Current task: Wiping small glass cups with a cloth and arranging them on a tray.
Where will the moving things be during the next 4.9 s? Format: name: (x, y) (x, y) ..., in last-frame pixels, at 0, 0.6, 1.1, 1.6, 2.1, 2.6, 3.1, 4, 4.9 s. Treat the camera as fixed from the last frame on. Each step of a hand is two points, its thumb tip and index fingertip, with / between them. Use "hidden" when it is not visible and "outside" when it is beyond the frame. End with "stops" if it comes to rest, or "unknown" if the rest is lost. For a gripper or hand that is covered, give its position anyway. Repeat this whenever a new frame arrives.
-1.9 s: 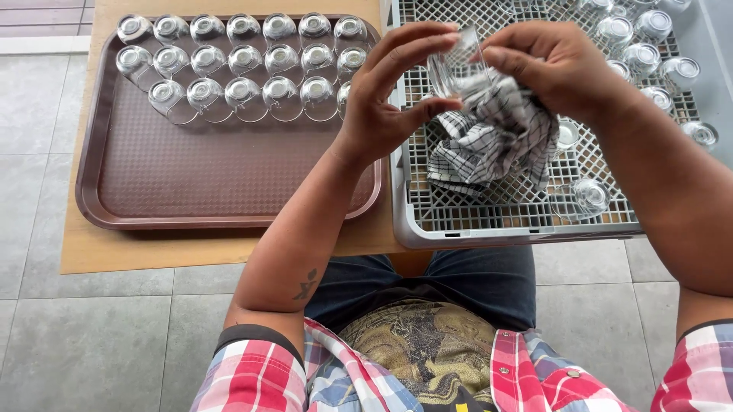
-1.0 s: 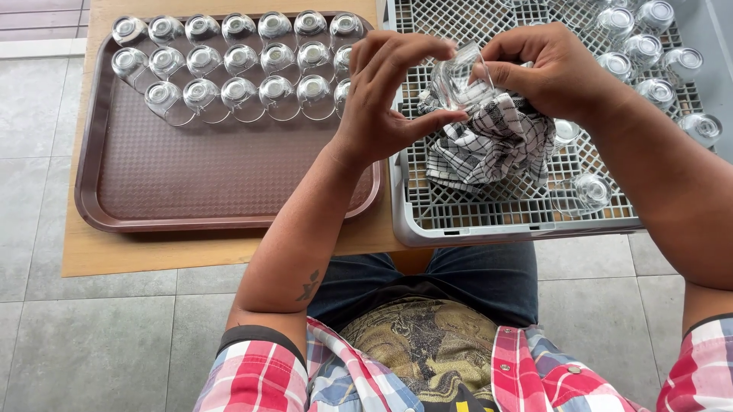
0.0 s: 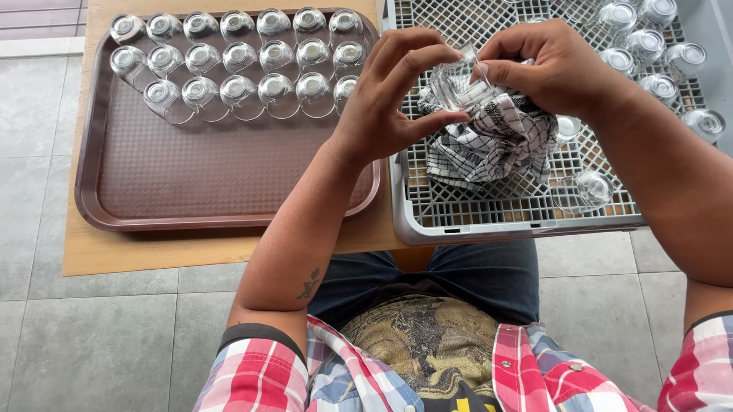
small clear glass cup: (459, 80) (434, 53) (440, 55) (448, 84) (469, 83) (456, 75) (457, 79) (450, 58) (448, 59)
black and white checked cloth: (491, 133) (498, 118) (472, 98) (468, 111) (482, 123) (477, 121) (484, 123) (503, 118) (484, 110)
left hand: (468, 118)/(457, 59) (452, 91)/(415, 17) (446, 78)/(429, 34) (455, 90)/(427, 75) (445, 94)/(440, 79) (451, 94)/(427, 85) (452, 108)/(429, 98) (450, 91)/(428, 82) (450, 94)/(426, 85)
right hand: (476, 71)/(477, 77) (515, 11)/(487, 54) (483, 62)/(509, 38) (444, 133)/(455, 46) (464, 121)/(473, 44) (460, 120)/(460, 39) (469, 124)/(460, 56) (542, 4)/(519, 13) (486, 48)/(487, 10)

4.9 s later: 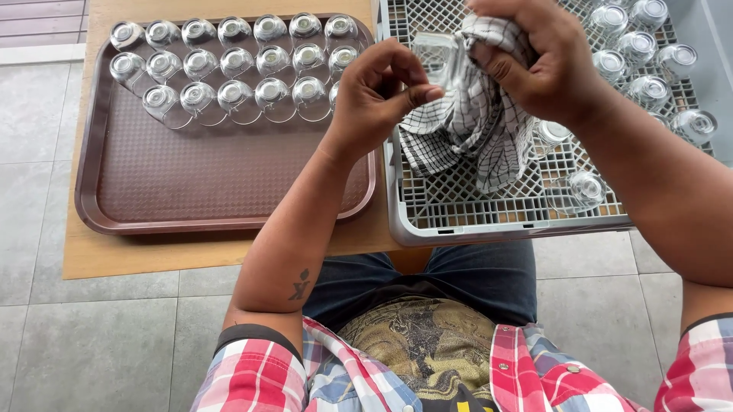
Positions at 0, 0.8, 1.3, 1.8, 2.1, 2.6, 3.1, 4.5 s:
left hand: (443, 95)/(419, 87) (432, 85)/(410, 82) (431, 84)/(410, 80) (430, 85)/(410, 79) (432, 86)/(411, 83) (434, 87)/(412, 83) (433, 84)/(415, 78) (433, 81)/(414, 76)
right hand: (478, 50)/(479, 13) (464, 58)/(477, 40) (467, 69)/(476, 48) (465, 93)/(472, 63) (461, 94)/(471, 65) (467, 64)/(477, 41) (466, 64)/(478, 38) (464, 87)/(471, 55)

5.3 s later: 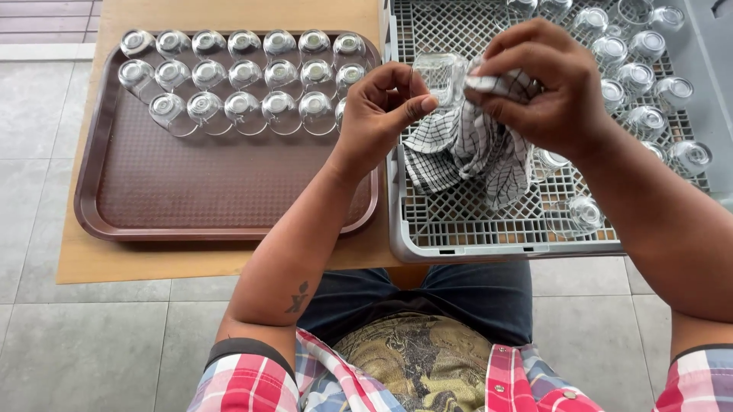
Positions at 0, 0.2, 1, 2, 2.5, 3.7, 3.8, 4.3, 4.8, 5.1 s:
left hand: (434, 104)/(420, 99) (433, 102)/(418, 97) (429, 100)/(414, 95) (436, 99)/(420, 97) (437, 103)/(421, 101) (446, 109)/(425, 108) (451, 116)/(432, 111) (453, 117)/(433, 114) (448, 114)/(429, 108) (444, 110)/(424, 107)
right hand: (468, 96)/(481, 76) (464, 94)/(476, 75) (485, 109)/(479, 82) (483, 104)/(488, 86) (479, 113)/(484, 89) (485, 86)/(496, 60) (489, 68)/(500, 50) (477, 104)/(471, 84) (477, 109)/(463, 96) (479, 101)/(472, 86)

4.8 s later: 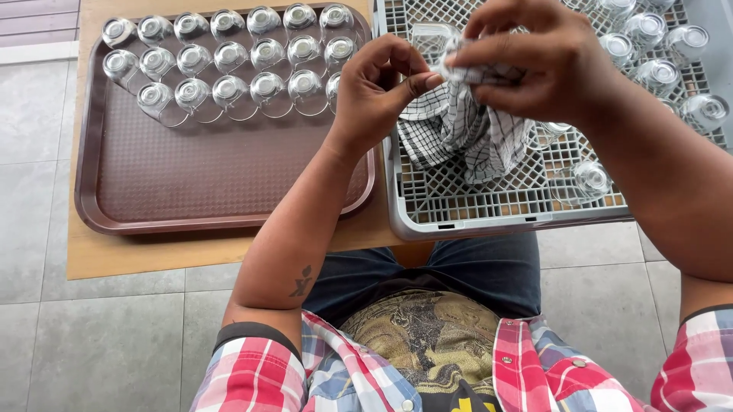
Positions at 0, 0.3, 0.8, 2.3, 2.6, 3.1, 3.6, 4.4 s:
small clear glass cup: (434, 49) (431, 46) (421, 38) (423, 54) stops
left hand: (440, 81)/(419, 76) (435, 77)/(415, 75) (414, 65)/(399, 63) (402, 44)/(400, 60) stops
right hand: (472, 74)/(456, 60) (473, 64)/(464, 48) (473, 44)/(483, 17) (461, 63)/(466, 40) (459, 66)/(462, 48) (458, 76)/(455, 58) (456, 72)/(457, 55) (464, 59)/(468, 36)

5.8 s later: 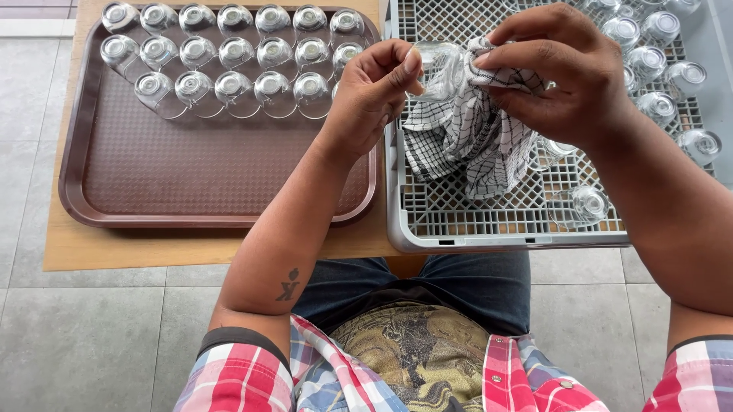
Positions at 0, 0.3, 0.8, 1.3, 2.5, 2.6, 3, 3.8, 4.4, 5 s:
small clear glass cup: (439, 70) (439, 69) (437, 69) (435, 68) (434, 61) (438, 64) (449, 76) (474, 103) (480, 102) (486, 101)
black and white checked cloth: (476, 126) (473, 125) (474, 122) (475, 122) (471, 131) (479, 115) (473, 128) (493, 154) (469, 146) (503, 162)
left hand: (416, 59)/(414, 73) (416, 59)/(414, 72) (418, 60)/(414, 71) (416, 59)/(414, 72) (411, 56)/(412, 68) (416, 57)/(414, 71) (462, 112)/(452, 98) (459, 116)/(463, 131) (443, 98)/(446, 88) (462, 117)/(472, 121)
right hand: (479, 80)/(484, 62) (478, 82)/(484, 59) (475, 87)/(493, 42) (475, 77)/(479, 46) (460, 103)/(469, 70) (484, 54)/(495, 25) (469, 76)/(454, 34) (496, 24)/(456, 96) (459, 142)/(436, 70) (479, 127)/(461, 103)

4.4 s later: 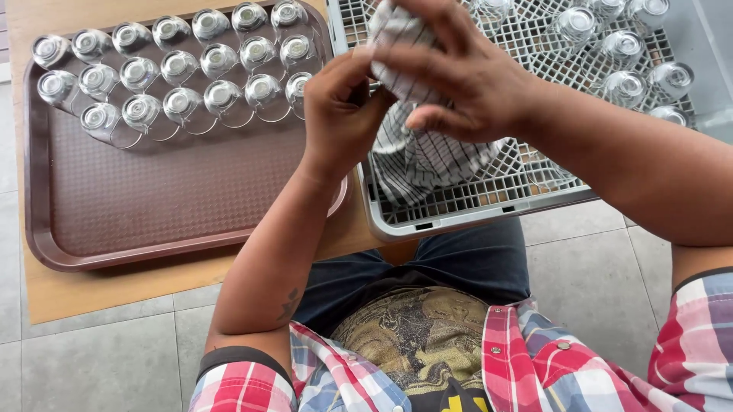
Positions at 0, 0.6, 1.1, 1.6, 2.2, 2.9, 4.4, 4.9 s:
small clear glass cup: (429, 80) (434, 78) (437, 83) (407, 43) (404, 41) hidden (398, 38) (393, 21)
black and white checked cloth: (426, 128) (464, 139) (472, 145) (445, 157) (458, 150) (422, 125) (437, 126) (430, 114)
left hand: (394, 81)/(393, 70) (412, 100)/(424, 101) (411, 95)/(422, 94) (382, 74)/(399, 68) (388, 72)/(402, 62) (403, 86)/(386, 95) (403, 84)/(385, 33) (393, 65)/outside
right hand: (415, 127)/(377, 54) (430, 107)/(411, 84) (431, 141)/(422, 89) (452, 67)/(403, 82) (414, 30)/(475, 75) (412, 74)/(382, 22) (422, 40)/(418, 59) (415, 55)/outside

